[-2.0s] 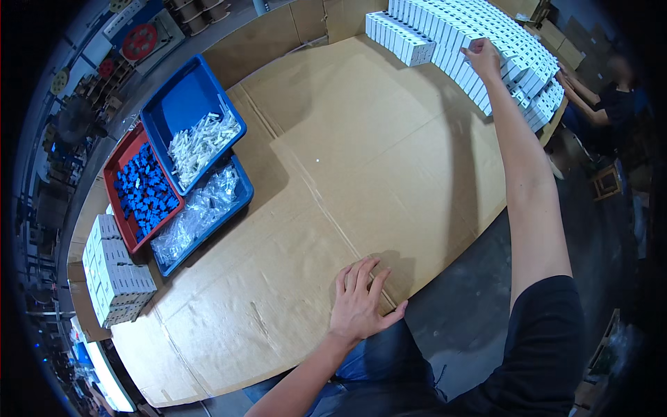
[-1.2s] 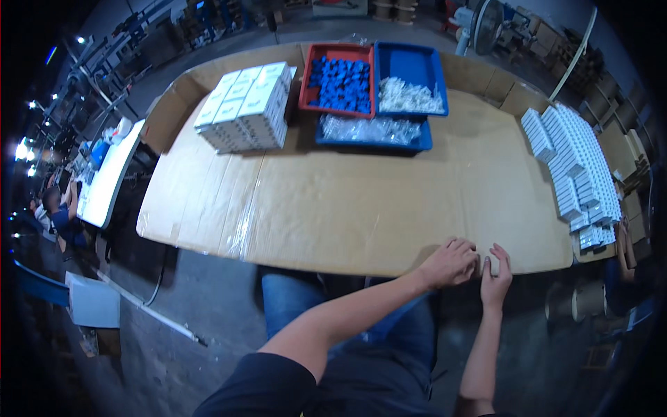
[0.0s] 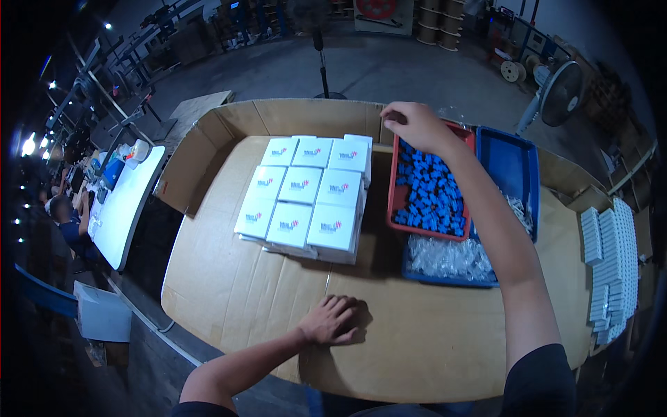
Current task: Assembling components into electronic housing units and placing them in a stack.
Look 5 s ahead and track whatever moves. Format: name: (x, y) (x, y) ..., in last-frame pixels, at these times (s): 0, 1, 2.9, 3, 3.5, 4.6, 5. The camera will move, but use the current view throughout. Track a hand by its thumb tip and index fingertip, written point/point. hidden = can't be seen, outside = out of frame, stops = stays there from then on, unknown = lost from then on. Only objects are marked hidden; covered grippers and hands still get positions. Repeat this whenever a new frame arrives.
white square housing base with moulded interior: (359, 141) (348, 137) (422, 406) (421, 408) (424, 402) (416, 401) (413, 401)
white square housing cover: (359, 138) (348, 134) (426, 409) (424, 410) (426, 405) (420, 404) (417, 404)
left hand: (357, 332)/(356, 309) (354, 331)/(357, 312) (421, 406)/(439, 399) (420, 405)/(437, 398) (423, 402)/(435, 404) (416, 403)/(428, 396) (412, 403)/(424, 395)
right hand: (388, 123)/(385, 116) (356, 144)/(359, 133) outside/(429, 405) outside/(430, 404) outside/(432, 397) outside/(427, 400) outside/(423, 401)

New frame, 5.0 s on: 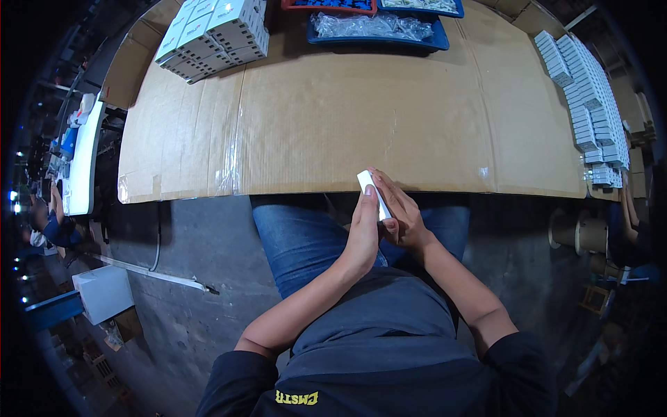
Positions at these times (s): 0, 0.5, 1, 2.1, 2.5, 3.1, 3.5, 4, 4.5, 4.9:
white square housing base with moulded interior: (370, 191) (376, 189) (360, 178) (351, 168) (354, 178) (351, 184) (342, 194) (346, 202) (346, 193) (344, 180)
white square housing cover: (376, 195) (381, 192) (366, 181) (356, 169) (359, 178) (357, 183) (351, 193) (355, 202) (353, 193) (365, 184)
left hand: (365, 187)/(384, 186) (373, 181)/(392, 188) (356, 172)/(380, 174) (353, 170)/(343, 141) (359, 190)/(344, 152) (380, 212)/(337, 149) (373, 221)/(337, 161) (365, 222)/(340, 172) (361, 220)/(328, 165) (337, 178)/(364, 164)
right hand: (385, 220)/(376, 175) (378, 225)/(381, 169) (365, 216)/(364, 157) (362, 199)/(364, 160) (371, 204)/(366, 168) (360, 191)/(358, 164) (356, 195)/(348, 173) (368, 203)/(347, 199) (368, 198)/(348, 179) (364, 229)/(372, 173)

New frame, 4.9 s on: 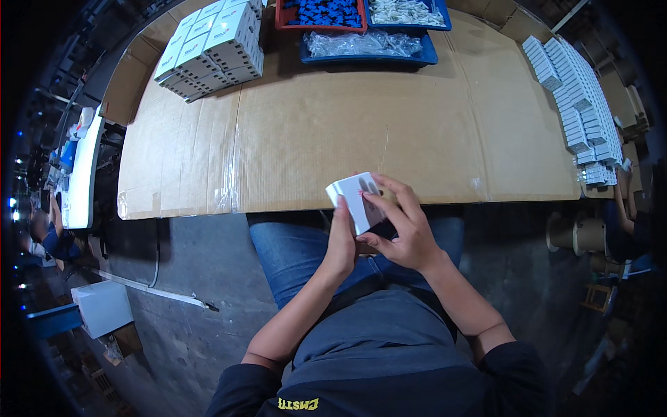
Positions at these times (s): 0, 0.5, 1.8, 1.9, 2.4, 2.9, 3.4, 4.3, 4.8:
white square housing base with moulded interior: (339, 198) (364, 216) (342, 202) (341, 202) (353, 200) (337, 196) (336, 200) (353, 218) (343, 207)
white square housing cover: (360, 201) (379, 218) (349, 200) (349, 201) (358, 198) (344, 196) (343, 199) (356, 217) (346, 207)
left hand: (333, 196)/(358, 181) (355, 210)/(385, 203) (339, 198)/(362, 204) (338, 200)/(361, 204) (376, 226)/(329, 172) (332, 198)/(332, 171) (337, 209)/(327, 172) (367, 240)/(338, 179) (348, 232)/(334, 185)
right hand: (359, 245)/(366, 190) (372, 257)/(375, 190) (366, 215)/(361, 191) (366, 216)/(361, 192) (375, 201)/(360, 184) (349, 228)/(352, 190) (358, 225)/(351, 192) (369, 196)/(341, 207) (347, 220)/(345, 192)

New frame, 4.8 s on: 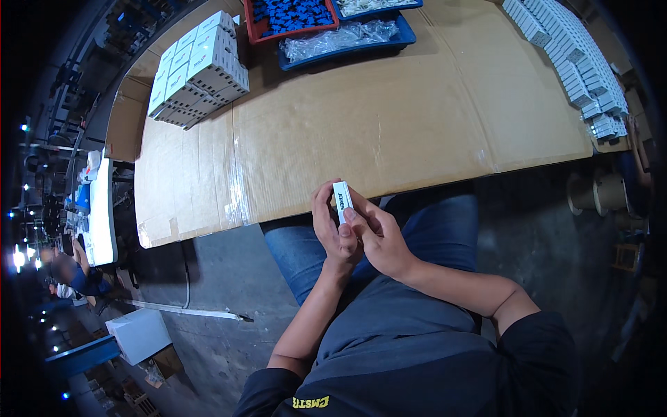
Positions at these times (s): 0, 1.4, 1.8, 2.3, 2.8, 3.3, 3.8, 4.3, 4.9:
white square housing base with moulded interior: (340, 203) (352, 216) (369, 212) (325, 160) (326, 148) (324, 134) stops
white square housing cover: (345, 202) (366, 215) (391, 186) (390, 138) (383, 131) (382, 122) stops
left hand: (347, 226)/(331, 182) (338, 198)/(370, 193) (337, 197)/(375, 190) (330, 174)/(300, 141) (324, 172)/(302, 133) (326, 158)/(297, 117) (324, 154)/(299, 119) (322, 152)/(301, 121) (319, 147)/(297, 122)
right hand: (346, 215)/(343, 188) (362, 245)/(353, 193) (404, 205)/(382, 157) (388, 161)/(398, 146) (393, 156)/(387, 144) (393, 124)/(389, 114) (383, 29)/(377, 21) (402, 33)/(404, 32) (398, 38)/(401, 36)

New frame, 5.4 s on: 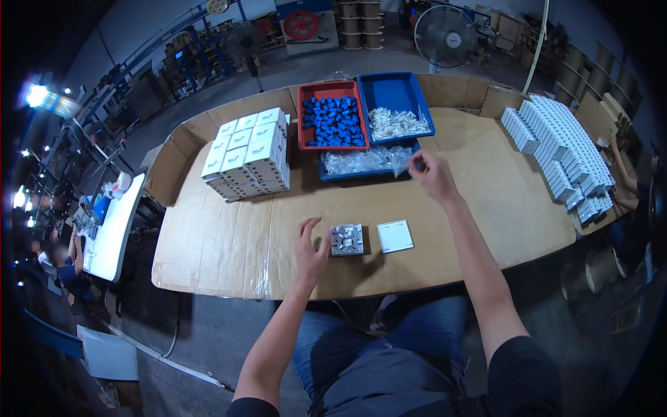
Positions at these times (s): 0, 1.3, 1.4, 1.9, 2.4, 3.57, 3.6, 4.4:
small clear plastic bag: (402, 164) (365, 279) (363, 277) (376, 274) (378, 276) (369, 273) (368, 272) (368, 278)
left hand: (335, 232)/(324, 219) (351, 268)/(353, 270) (349, 267)/(349, 270) (369, 293)/(369, 285) (372, 291)/(369, 284) (369, 287)/(366, 285) (369, 286)/(365, 285) (362, 275)/(368, 273)
right hand: (411, 167)/(415, 164) (375, 281)/(372, 283) (367, 292)/(365, 293) (380, 282)/(379, 287) (378, 282)/(376, 283) (377, 280)/(376, 280) (377, 279)/(377, 277) (377, 279)/(373, 275)

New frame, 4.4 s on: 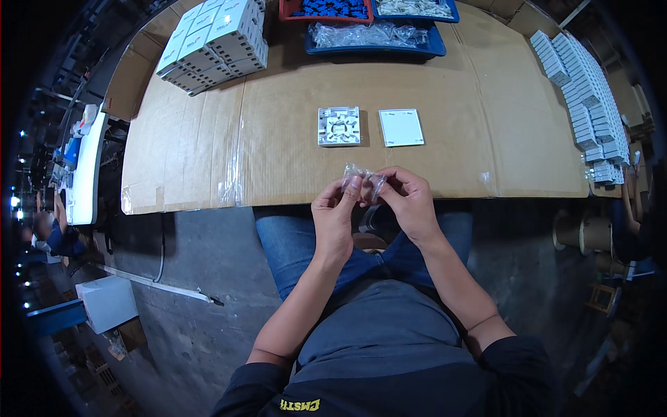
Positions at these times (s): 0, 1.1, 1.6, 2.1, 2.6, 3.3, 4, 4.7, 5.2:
small clear plastic bag: (363, 182) (364, 202) (367, 224) (367, 218) (361, 162) (366, 166) (362, 166) (376, 177) (371, 173)
white wall plug with screw: hidden hidden hidden hidden hidden (418, 11) (453, 20) (370, 160) hidden
left hand: (355, 179)/(362, 177) (380, 210)/(375, 182) (366, 197)/(383, 211) (360, 193)/(380, 206) (350, 143)/(373, 160) (354, 145)/(381, 162) (349, 143)/(375, 160) (369, 156)/(385, 166) (366, 154)/(376, 166)
right hand: (374, 185)/(369, 179) (385, 188)/(377, 186) (375, 196)/(354, 199) (376, 191)/(358, 199) (418, 39)/(416, 39) (420, 11)/(419, 11) (457, 24)/(455, 25) (380, 167)/(374, 166) (366, 166)/(358, 161)

